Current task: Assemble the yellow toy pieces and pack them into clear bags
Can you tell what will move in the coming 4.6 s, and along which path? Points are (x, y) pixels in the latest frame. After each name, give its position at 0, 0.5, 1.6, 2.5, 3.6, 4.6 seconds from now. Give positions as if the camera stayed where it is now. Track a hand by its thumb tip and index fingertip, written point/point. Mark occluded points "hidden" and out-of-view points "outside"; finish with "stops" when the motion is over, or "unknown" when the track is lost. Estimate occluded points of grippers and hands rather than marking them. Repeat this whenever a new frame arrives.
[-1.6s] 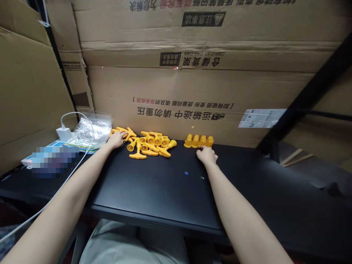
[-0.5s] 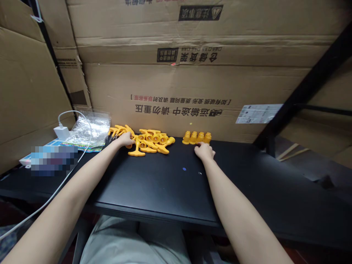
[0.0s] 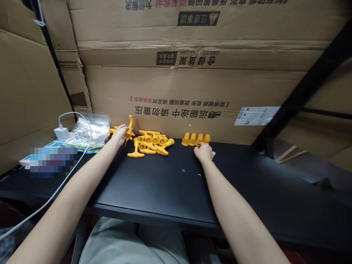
yellow T-handle corkscrew: (130, 123) (134, 131) (140, 133) (139, 141) (121, 129) (123, 130)
yellow plastic cap: (124, 130) (143, 137) (155, 139) (155, 142) (199, 144) (189, 143)
left hand: (130, 128)/(127, 124) (146, 136)/(143, 132) (143, 139)/(144, 134) (141, 142)/(140, 139) (122, 130)/(126, 129) (126, 136)/(129, 131)
right hand: (198, 147)/(197, 144) (156, 141)/(154, 136) (156, 142)/(156, 138) (160, 145)/(155, 142) (195, 144)/(198, 142) (188, 147)/(188, 142)

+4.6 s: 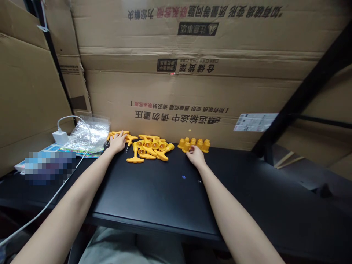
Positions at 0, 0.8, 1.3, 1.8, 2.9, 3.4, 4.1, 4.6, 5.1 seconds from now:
yellow T-handle corkscrew: (135, 159) (134, 156) (130, 139) (137, 143) (141, 153) (137, 143) (120, 130) (124, 134) (123, 134)
yellow plastic cap: (135, 148) (135, 147) (135, 128) (153, 148) (157, 147) (193, 140) (197, 145) (193, 147) (192, 147)
left hand: (125, 139)/(128, 134) (136, 150)/(136, 141) (135, 135)/(135, 132) (145, 147)/(150, 147) (147, 155)/(146, 157) (142, 146)/(144, 143) (128, 141)/(126, 131) (128, 143)/(131, 136) (138, 142)/(138, 141)
right hand: (187, 152)/(188, 147) (186, 149)/(185, 149) (183, 152)/(182, 151) (153, 151)/(152, 147) (159, 146)/(156, 147) (188, 140)/(192, 140) (191, 145)/(195, 144) (191, 147)/(192, 146) (191, 145)/(192, 145)

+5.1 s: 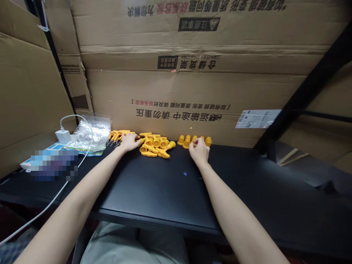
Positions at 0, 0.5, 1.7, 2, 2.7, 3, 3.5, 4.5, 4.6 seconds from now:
yellow T-handle corkscrew: (145, 135) (142, 131) (137, 133) (139, 139) (123, 134) (120, 130) (114, 128) (116, 133) hidden
yellow plastic cap: hidden (147, 135) (155, 143) (158, 142) (205, 136) (204, 147) (202, 147) stops
left hand: (139, 141)/(139, 139) (143, 134)/(145, 128) (140, 139)/(144, 135) (142, 144)/(144, 138) (131, 136)/(132, 135) (126, 137)/(125, 129) (120, 137)/(119, 130) (132, 140)/(137, 137) (131, 142)/(137, 138)
right hand: (192, 143)/(193, 143) (179, 144)/(180, 145) (156, 143)/(157, 142) (161, 145)/(158, 142) (198, 136)/(201, 139) (198, 148)/(202, 150) (199, 149)/(202, 147) (197, 149)/(202, 150) (197, 149)/(202, 150)

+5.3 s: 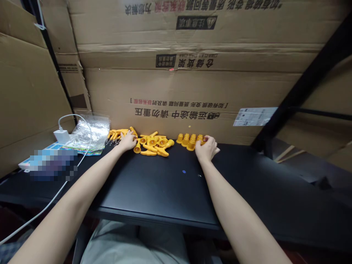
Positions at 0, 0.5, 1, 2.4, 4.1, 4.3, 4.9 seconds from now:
yellow T-handle corkscrew: (142, 139) (136, 133) (133, 138) (143, 129) (123, 130) (124, 131) (124, 133)
yellow plastic cap: (137, 148) (137, 147) (143, 139) (154, 142) (208, 146) stops
left hand: (135, 139)/(137, 139) (140, 144)/(138, 143) (137, 138)/(137, 139) (142, 135)/(148, 131) (132, 135)/(127, 127) (132, 138)/(128, 129) (132, 140)/(128, 134)
right hand: (200, 141)/(203, 138) (196, 140)/(197, 137) (172, 138)/(170, 136) (151, 143)/(149, 138) (205, 148)/(209, 142) (203, 147)/(208, 142) (192, 138)/(192, 128)

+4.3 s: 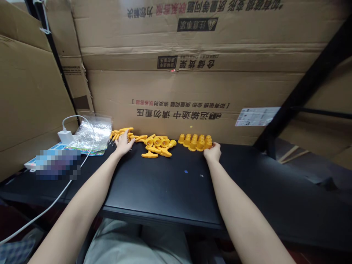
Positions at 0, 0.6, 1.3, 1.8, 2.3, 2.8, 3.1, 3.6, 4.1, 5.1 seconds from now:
yellow T-handle corkscrew: (141, 138) (141, 138) (141, 138) (141, 139) (146, 131) (142, 128) (138, 132) (141, 137) (142, 139) (127, 128)
yellow plastic cap: hidden hidden hidden hidden (154, 136) (156, 135) (156, 137) (157, 139) (159, 140) (187, 143)
left hand: (134, 139)/(129, 130) (134, 141)/(129, 134) (138, 145)/(139, 138) (135, 147)/(142, 141) (135, 146)/(138, 139) (139, 140)/(138, 126) (140, 138)/(140, 125) (144, 142)/(145, 135) (145, 143)/(144, 136) (129, 135)/(131, 128)
right hand: (205, 147)/(210, 142) (194, 138)/(194, 128) (144, 144)/(144, 141) (136, 145)/(139, 143) (151, 139)/(149, 134) (163, 140)/(156, 133) (161, 141)/(155, 135) (157, 143)/(155, 137) (159, 142)/(156, 140) (184, 144)/(188, 140)

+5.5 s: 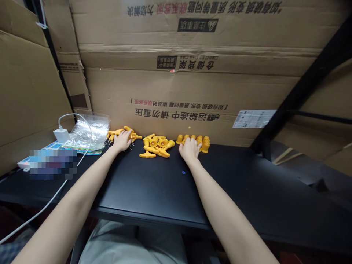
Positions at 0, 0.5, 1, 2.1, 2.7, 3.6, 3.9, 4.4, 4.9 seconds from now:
yellow T-handle corkscrew: (150, 138) (149, 138) (148, 133) (141, 143) (134, 139) (122, 131) (124, 132) (126, 129) (128, 134)
yellow plastic cap: hidden (157, 144) (156, 142) (156, 142) (168, 137) (190, 148) stops
yellow corkscrew with cap: hidden hidden hidden hidden (162, 151) (162, 151) (162, 151) (162, 147) (163, 143)
left hand: (131, 139)/(132, 130) (136, 139)/(136, 132) (137, 141)/(142, 131) (144, 149)/(144, 145) (135, 141)/(136, 138) (128, 140)/(128, 131) (133, 140)/(129, 133) (133, 140)/(130, 132) (137, 142)/(139, 139)
right hand: (182, 144)/(185, 140) (153, 145)/(152, 139) (154, 143)/(153, 141) (157, 143)/(154, 142) (168, 138)/(167, 135) (189, 146)/(192, 141) (170, 140)/(172, 137) (159, 145)/(163, 142) (163, 145)/(163, 141)

